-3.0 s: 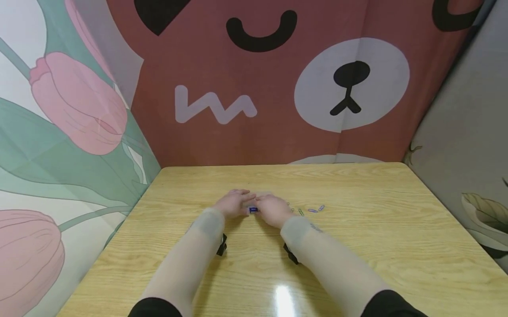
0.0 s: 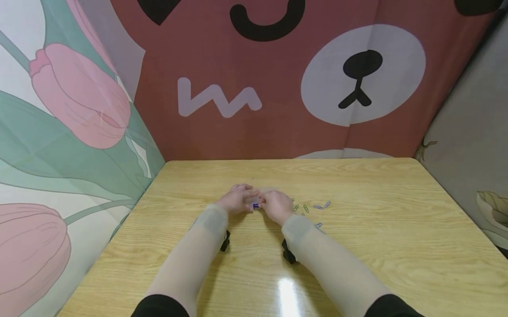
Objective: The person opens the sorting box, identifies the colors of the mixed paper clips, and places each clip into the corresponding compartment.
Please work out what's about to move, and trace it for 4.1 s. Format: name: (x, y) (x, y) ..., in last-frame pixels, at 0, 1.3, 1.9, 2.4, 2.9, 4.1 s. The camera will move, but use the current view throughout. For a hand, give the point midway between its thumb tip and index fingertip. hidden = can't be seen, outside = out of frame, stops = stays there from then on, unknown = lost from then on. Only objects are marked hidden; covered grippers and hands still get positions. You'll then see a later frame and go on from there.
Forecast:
left hand: (258, 200) (258, 200) (259, 200) (252, 201) (248, 201) (245, 197)
right hand: (261, 206) (264, 204) (269, 203) (269, 202) (269, 202) (272, 189)

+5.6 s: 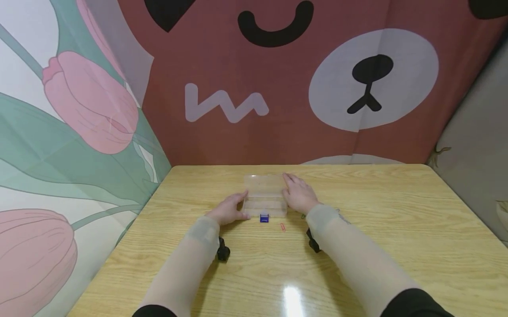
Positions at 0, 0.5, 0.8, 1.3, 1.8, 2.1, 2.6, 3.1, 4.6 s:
right hand: (284, 180) (279, 198) (281, 204) stops

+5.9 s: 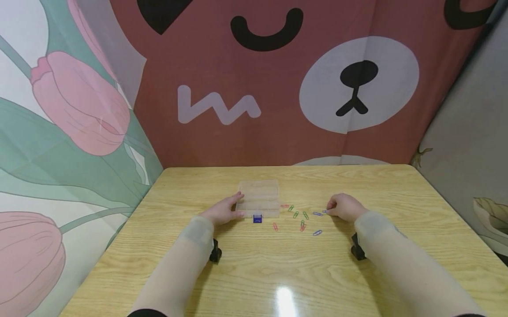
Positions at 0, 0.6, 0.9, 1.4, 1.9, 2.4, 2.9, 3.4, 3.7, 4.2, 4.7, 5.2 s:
blue paper clip: (326, 211) (326, 210) (326, 207) (297, 198) (263, 196) (250, 200) (249, 200) (256, 205) stops
right hand: (331, 213) (332, 213) (331, 210) (300, 200) (268, 199) (256, 199) (255, 199) (257, 199) (266, 194) (293, 196) (289, 207) (287, 207)

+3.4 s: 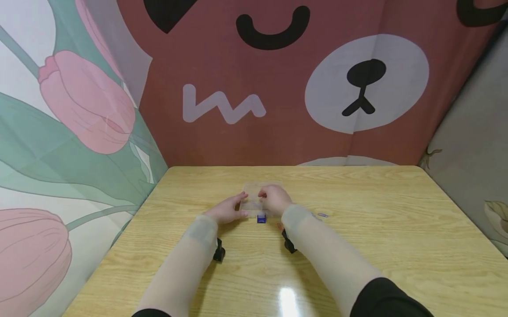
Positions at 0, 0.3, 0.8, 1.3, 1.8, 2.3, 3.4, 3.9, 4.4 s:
clear plastic sorting box with blue latch: (257, 203) (257, 203) (257, 203) (257, 203) (257, 203) (257, 203) (269, 203) stops
red paper clip: (289, 206) (289, 206) (289, 206) (289, 207) (288, 205) (296, 196) (283, 191) (276, 199) (275, 202)
right hand: (261, 199) (270, 194) (298, 196) (293, 208) (292, 207) (300, 196) (285, 192) (277, 199) (277, 201)

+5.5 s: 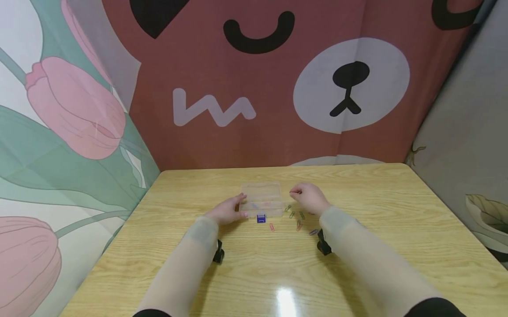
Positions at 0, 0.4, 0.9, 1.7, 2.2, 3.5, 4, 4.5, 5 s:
blue paper clip: (314, 213) (314, 213) (314, 214) (312, 213) (313, 205) (278, 197) (272, 196) (259, 198) (253, 201)
right hand: (293, 194) (310, 197) (317, 213) (317, 213) (317, 204) (282, 198) (275, 198) (262, 200) (255, 201)

